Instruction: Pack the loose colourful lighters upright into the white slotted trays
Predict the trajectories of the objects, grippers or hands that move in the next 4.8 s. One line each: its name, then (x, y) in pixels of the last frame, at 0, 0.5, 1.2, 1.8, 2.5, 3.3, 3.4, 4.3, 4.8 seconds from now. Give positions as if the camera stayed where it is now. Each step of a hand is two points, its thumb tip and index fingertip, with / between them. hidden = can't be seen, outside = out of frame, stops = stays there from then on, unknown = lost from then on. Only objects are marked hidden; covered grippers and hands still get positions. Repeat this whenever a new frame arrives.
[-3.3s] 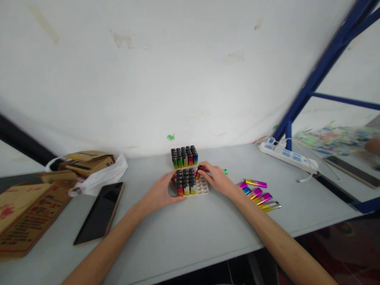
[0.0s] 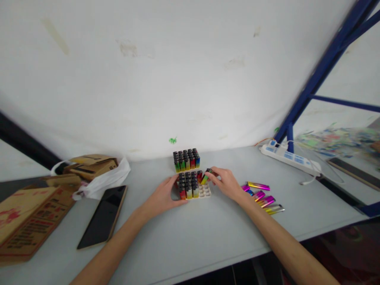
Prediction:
magenta and gold lighter: (258, 186) (258, 186) (244, 180) (235, 176) (216, 167) (217, 173) (216, 172) (208, 181) (202, 182)
magenta and gold lighter: (245, 188) (240, 187) (232, 185) (216, 181) stops
blue and gold lighter: (250, 192) (250, 192) (235, 190) (219, 186) stops
magenta and gold lighter: (258, 196) (258, 196) (243, 192) (237, 182) stops
magenta and gold lighter: (266, 201) (266, 201) (253, 198) (236, 192) stops
right hand: (205, 172)/(212, 181) (207, 176)/(210, 177) (237, 191)/(232, 178) (232, 176)/(232, 175) (212, 159)/(212, 168) (209, 172)/(217, 179) (208, 170)/(216, 178) (205, 174)/(210, 181) (198, 184)/(203, 185)

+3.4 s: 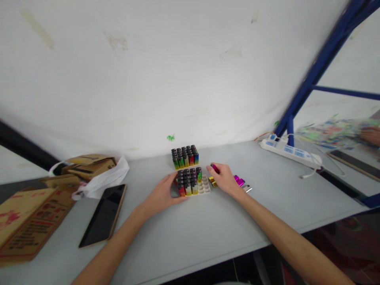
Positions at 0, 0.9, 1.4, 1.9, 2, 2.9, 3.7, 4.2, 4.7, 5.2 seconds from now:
magenta and gold lighter: (215, 169) (207, 177) (201, 179) stops
magenta and gold lighter: (211, 179) (211, 179) (211, 179) (211, 179) (214, 177) (214, 165) (213, 170) stops
right hand: (207, 167)/(215, 175) (203, 170)/(209, 178) (197, 181)/(203, 182) (221, 171)/(220, 172) (221, 174)/(219, 174) (218, 155)/(215, 157) (205, 167)/(214, 176) (206, 169)/(213, 176) (207, 172)/(214, 177) (203, 169)/(214, 177)

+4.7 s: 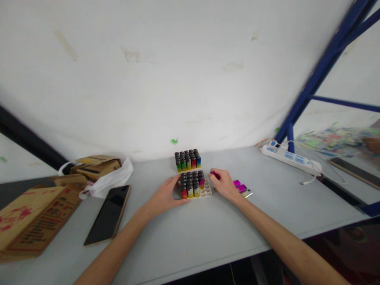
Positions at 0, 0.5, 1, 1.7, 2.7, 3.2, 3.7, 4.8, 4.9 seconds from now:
magenta and gold lighter: (216, 174) (215, 174) (215, 175) (213, 174) (203, 185) stops
blue and gold lighter: (219, 185) (219, 185) (219, 185) (219, 185) (219, 185) (219, 185) (222, 185) (225, 172) (225, 172)
right hand: (209, 175)/(215, 180) (205, 173)/(215, 180) (208, 176)/(215, 181) (206, 174)/(211, 180) (200, 189)/(205, 189) (223, 177)/(222, 178) (225, 182)/(222, 182) (221, 169)/(217, 161) (219, 170)/(215, 164)

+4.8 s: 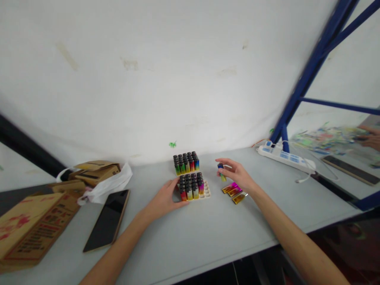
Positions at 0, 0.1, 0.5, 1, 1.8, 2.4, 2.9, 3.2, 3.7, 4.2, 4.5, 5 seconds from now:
blue and gold lighter: (221, 172) (222, 172) (221, 173) (222, 173) (220, 175) (219, 175) (220, 175) (219, 174) (216, 175) (210, 187) (205, 189) (202, 191)
right hand: (219, 170)/(215, 163) (217, 171)/(214, 165) (216, 168)/(214, 167) (218, 162)/(223, 179) (216, 166)/(222, 180) (215, 166)/(221, 181) (217, 167)/(221, 180) (216, 164)/(220, 180) (214, 167)/(211, 174) (205, 182)/(213, 185) (202, 190)/(210, 191) (208, 183)/(212, 186)

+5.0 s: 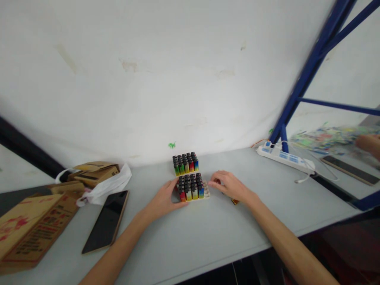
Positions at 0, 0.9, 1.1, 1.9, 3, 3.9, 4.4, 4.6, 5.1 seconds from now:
magenta and gold lighter: hidden hidden (210, 183) (214, 179) (221, 166) (219, 170) stops
silver and gold lighter: (235, 201) (222, 192) (223, 190) (221, 185) stops
right hand: (207, 184)/(212, 187) (201, 175)/(199, 167) (204, 168)/(200, 165) (219, 178)/(220, 177) (216, 160)/(215, 164) (213, 171)/(219, 177) (210, 169)/(218, 177) (209, 170)/(218, 177) (213, 171)/(219, 177)

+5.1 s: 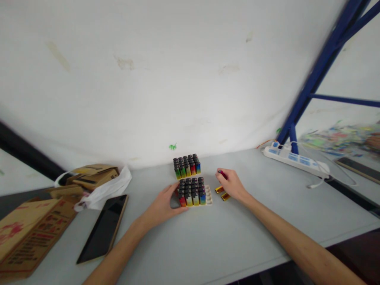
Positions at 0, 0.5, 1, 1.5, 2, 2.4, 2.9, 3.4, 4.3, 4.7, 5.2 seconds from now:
magenta and gold lighter: (223, 173) (221, 175) (214, 176) (209, 180) (208, 182) stops
magenta and gold lighter: (219, 189) (219, 189) (219, 189) (219, 189) (219, 189) (219, 189) (223, 185) (226, 168) (224, 174) stops
right hand: (216, 174)/(222, 180) (214, 175)/(220, 182) (210, 173)/(212, 181) (207, 178)/(213, 184) (205, 185)/(209, 187) (213, 185)/(212, 182) (222, 185)/(225, 184) (222, 166)/(224, 169) (221, 163)/(227, 177) (221, 169)/(227, 179) (221, 161)/(227, 179)

